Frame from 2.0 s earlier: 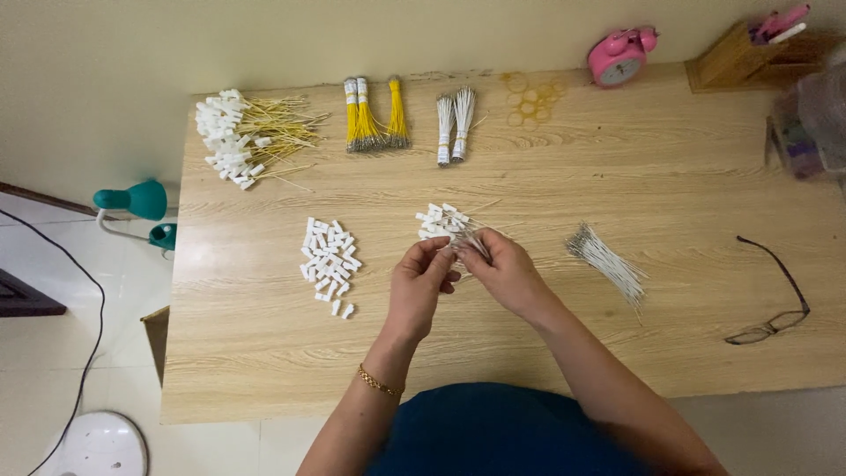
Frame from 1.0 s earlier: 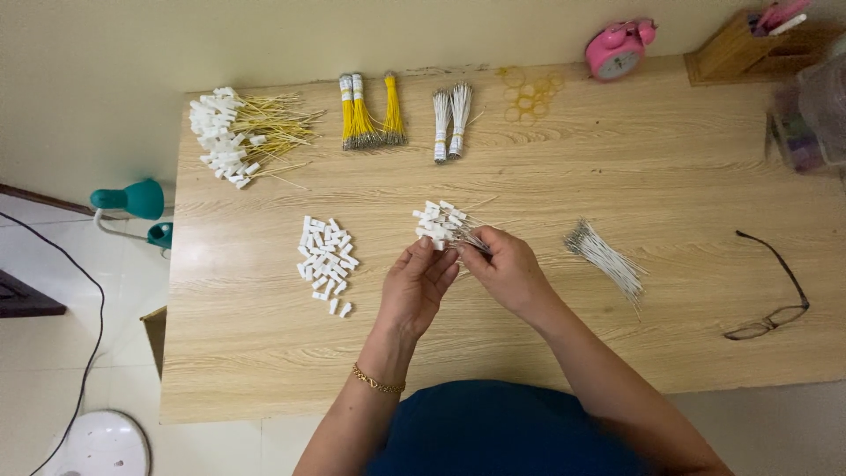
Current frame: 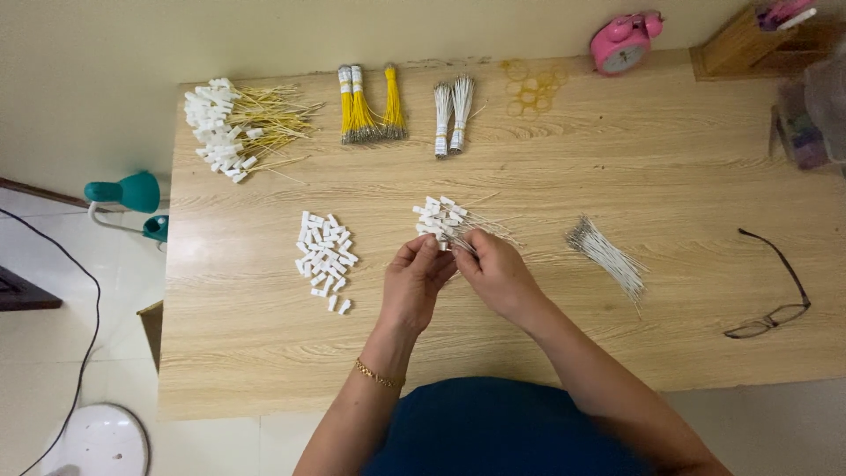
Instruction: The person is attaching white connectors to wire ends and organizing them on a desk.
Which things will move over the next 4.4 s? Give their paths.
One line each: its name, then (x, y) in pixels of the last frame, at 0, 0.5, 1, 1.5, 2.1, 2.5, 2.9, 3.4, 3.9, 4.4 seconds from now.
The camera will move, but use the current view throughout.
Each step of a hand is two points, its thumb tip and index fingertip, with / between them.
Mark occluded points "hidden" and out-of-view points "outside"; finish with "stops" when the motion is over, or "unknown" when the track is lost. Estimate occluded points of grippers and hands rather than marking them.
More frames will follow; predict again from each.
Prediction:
small bunch of white wires: (465, 245) (463, 246) (532, 215) (458, 274) (472, 262) (474, 252) (481, 248) (484, 241) (480, 240) (480, 248)
white plastic connector: (344, 305) (344, 305) (344, 305) (344, 305) (345, 295) (391, 275) (450, 245) (436, 242) (438, 243) (446, 247)
left hand: (429, 241)/(434, 238) (434, 245)/(439, 244) (425, 270)/(404, 250) (428, 240)/(440, 221) (355, 304)/(347, 294) (393, 279)/(389, 269) (444, 246)/(452, 243) (420, 235)/(435, 229) (415, 235)/(434, 233) (423, 239)/(439, 238)
right hand: (454, 251)/(460, 252) (453, 250)/(461, 252) (522, 205)/(510, 204) (451, 278)/(443, 283) (465, 269)/(467, 276) (464, 259)/(466, 264) (467, 254)/(465, 253) (468, 249)/(467, 242) (467, 250)/(470, 244) (463, 255)/(468, 245)

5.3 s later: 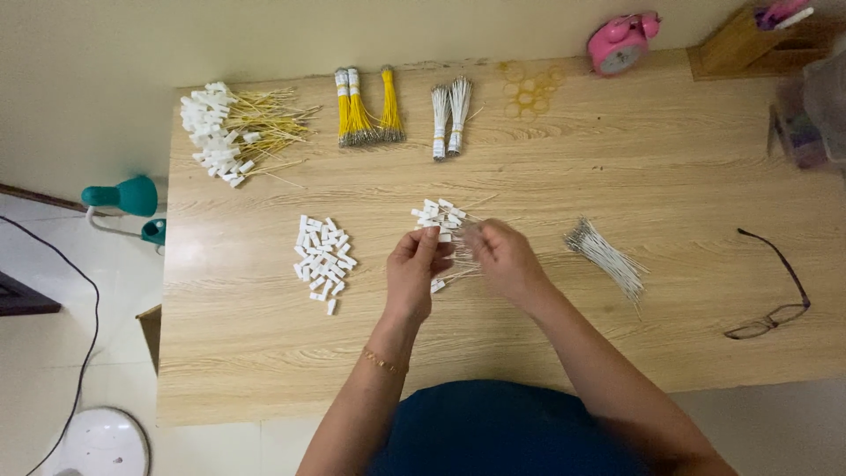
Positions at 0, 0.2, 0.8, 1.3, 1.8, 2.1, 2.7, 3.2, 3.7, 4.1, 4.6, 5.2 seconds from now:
small bunch of white wires: (472, 238) (525, 219) (498, 239) (487, 243) (478, 245) (481, 242) (476, 240) (472, 247) (476, 238) (479, 247) (481, 247) (486, 241)
white plastic connector: (330, 307) (330, 307) (385, 275) (442, 242) (441, 242) (443, 244) (445, 241) (430, 251) hidden hidden hidden hidden
white plastic connector: hidden hidden hidden hidden hidden hidden hidden hidden hidden (432, 247) (450, 249) (452, 245)
left hand: (431, 232)/(439, 236) (428, 239)/(428, 237) (338, 308)/(332, 300) (427, 234)/(430, 225) (428, 240)/(432, 221) (431, 241)/(436, 223) (436, 240)/(442, 223) (440, 251)/(438, 236) (347, 292)/(348, 282) (425, 250)/(431, 242) (447, 251)/(451, 252) (446, 248)/(452, 249)
right hand: (465, 238)/(463, 240) (517, 209)/(507, 212) (488, 245)/(482, 243) (470, 248)/(467, 244) (469, 254)/(471, 247) (468, 251)/(473, 249) (465, 251)/(473, 246) (464, 253)/(471, 258) (471, 245)/(466, 243) (463, 256)/(465, 258) (462, 254)/(466, 262) (466, 247)/(460, 247)

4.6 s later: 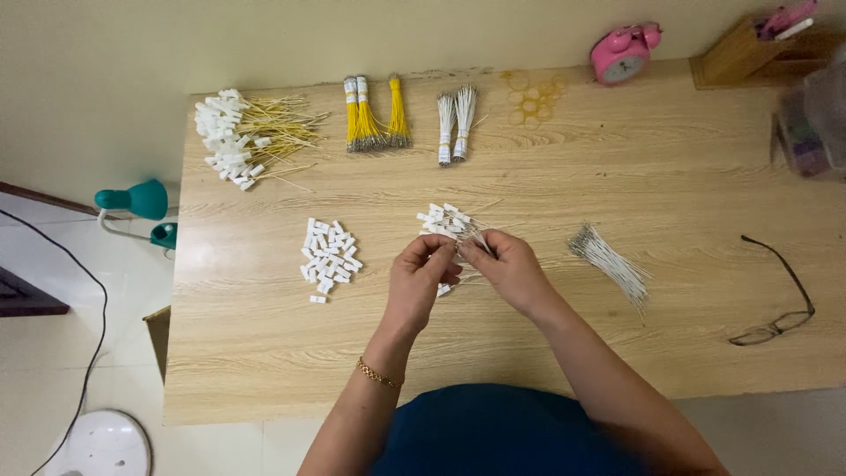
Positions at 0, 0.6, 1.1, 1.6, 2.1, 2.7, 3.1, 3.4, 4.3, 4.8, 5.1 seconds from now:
white plastic connector: (317, 299) (317, 299) (317, 299) (317, 299) (317, 299) (314, 300) (372, 264) (432, 241) (445, 241) (443, 240) hidden
left hand: (449, 247)/(453, 247) (449, 244)/(454, 244) (425, 237)/(436, 233) (427, 234)/(436, 237) (431, 241)/(438, 242) (322, 303)/(308, 300) (382, 267)/(375, 254) (435, 246)/(433, 230) (428, 240)/(432, 237) (431, 237)/(433, 233) (372, 269)/(352, 263)
right hand: (464, 250)/(468, 258) (468, 242)/(462, 243) (463, 249)/(468, 247) (465, 250)/(468, 246) (458, 249)/(461, 246) (466, 253)/(461, 244) (463, 250)/(458, 247) (465, 251)/(462, 246) (463, 252)/(460, 243) (457, 250)/(459, 243) (463, 258)/(461, 250)

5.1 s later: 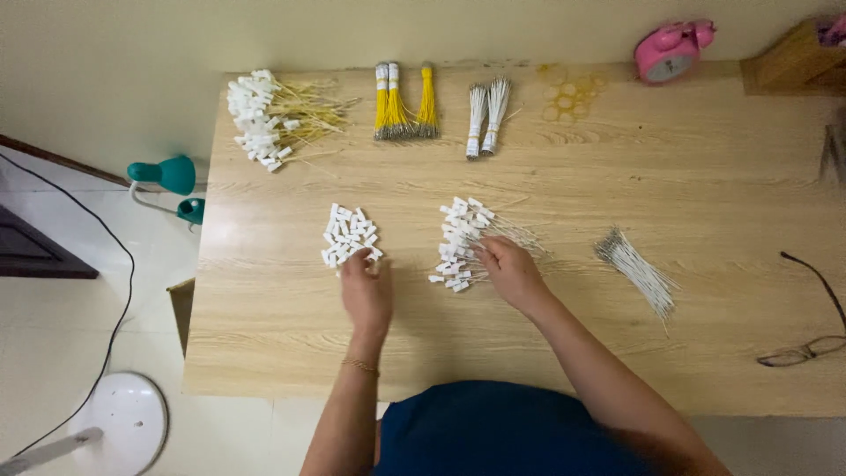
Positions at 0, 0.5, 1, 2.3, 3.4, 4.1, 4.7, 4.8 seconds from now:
small bunch of white wires: (485, 247) (494, 230) (497, 238) (546, 276) (529, 331) (504, 276) (488, 243) (487, 246)
white plastic connector: hidden (348, 269) (470, 232) (496, 260) (481, 303) (470, 264) hidden hidden
left hand: (385, 260)/(367, 252) (358, 277)/(349, 265) (470, 237)/(471, 224) (472, 255)/(482, 237) (475, 303)/(478, 290) (448, 260)/(449, 249) (421, 249)/(393, 238) (392, 261)/(363, 251)
right hand: (480, 254)/(477, 246) (494, 241)/(490, 231) (489, 242)/(487, 243) (530, 286)/(529, 269) (509, 344)/(523, 330) (486, 279)/(487, 272) (479, 250)/(484, 248) (487, 250)/(491, 246)

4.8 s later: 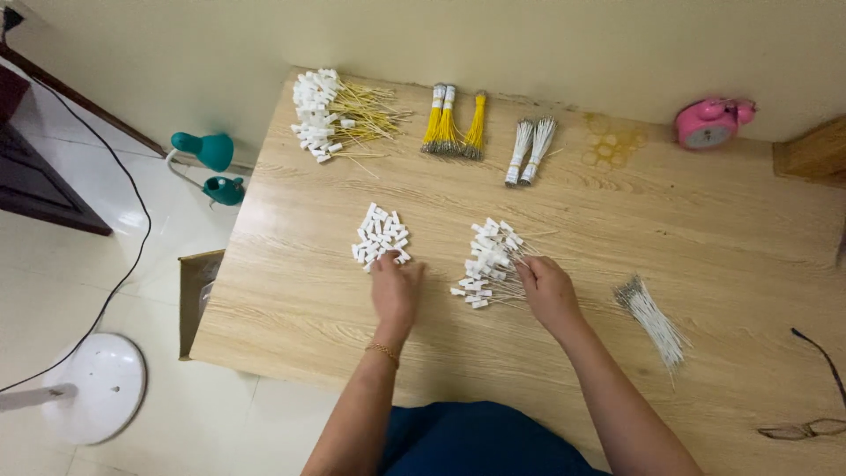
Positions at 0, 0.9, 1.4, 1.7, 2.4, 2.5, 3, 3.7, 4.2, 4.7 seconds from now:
small bunch of white wires: (521, 263) (543, 254) (558, 247) (562, 253) (561, 259) (562, 259) (556, 256) (545, 260) (527, 276) (505, 282)
white plastic connector: (402, 278) (514, 242) (524, 243) (510, 239) (513, 240) (515, 240) (517, 245) (516, 245) (505, 265) (490, 271)
left hand: (427, 263)/(399, 249) (512, 245)/(517, 238) (517, 242)/(521, 243) (498, 232)/(506, 226) (499, 231)/(506, 224) (498, 231)/(507, 224) (504, 237)/(510, 231) (507, 240)/(509, 236) (494, 257)/(495, 258) (480, 264)/(483, 263)
right hand: (521, 267)/(525, 264) (529, 258)/(528, 255) (542, 247)/(536, 250) (540, 256)/(537, 253) (542, 260)/(540, 260) (544, 260)/(540, 256) (539, 259)/(541, 257) (532, 265)/(534, 257) (512, 278)/(517, 271) (495, 284)/(503, 282)

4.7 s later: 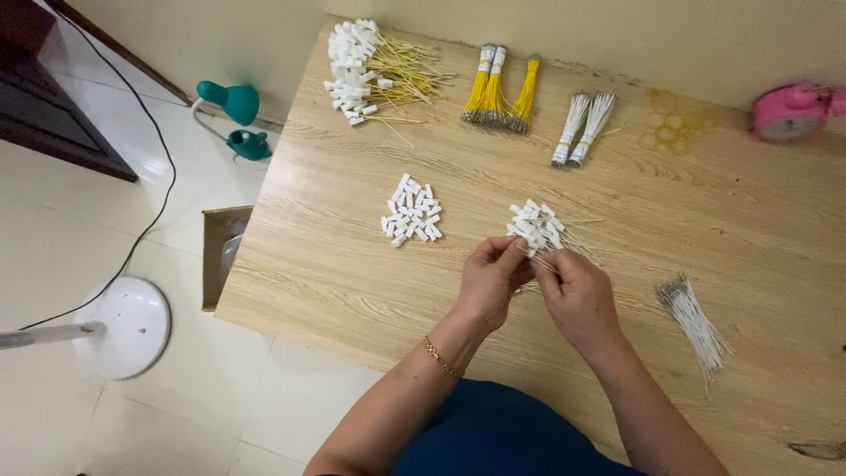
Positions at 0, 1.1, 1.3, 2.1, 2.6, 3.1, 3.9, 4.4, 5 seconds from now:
small bunch of white wires: (546, 263) (548, 239) (535, 229) (595, 242) (609, 246) (602, 254) (592, 252) (560, 257) (546, 264)
white plastic connector: hidden (442, 214) (492, 223) (543, 225) (555, 231) (558, 236) (558, 239) hidden hidden
left hand: (520, 241)/(522, 241) (441, 220)/(440, 212) (481, 227)/(490, 215) (527, 221)/(535, 213) (537, 229)/(545, 219) (539, 233)/(547, 224) (544, 236)/(551, 229) (385, 246)/(372, 230) (391, 233)/(386, 222)
right hand: (536, 264)/(543, 263) (535, 240)/(534, 236) (521, 232)/(521, 227) (574, 243)/(570, 230) (587, 245)/(588, 234) (582, 252)/(581, 240) (578, 248)/(577, 246) (557, 258)/(550, 249) (533, 268)/(531, 263)

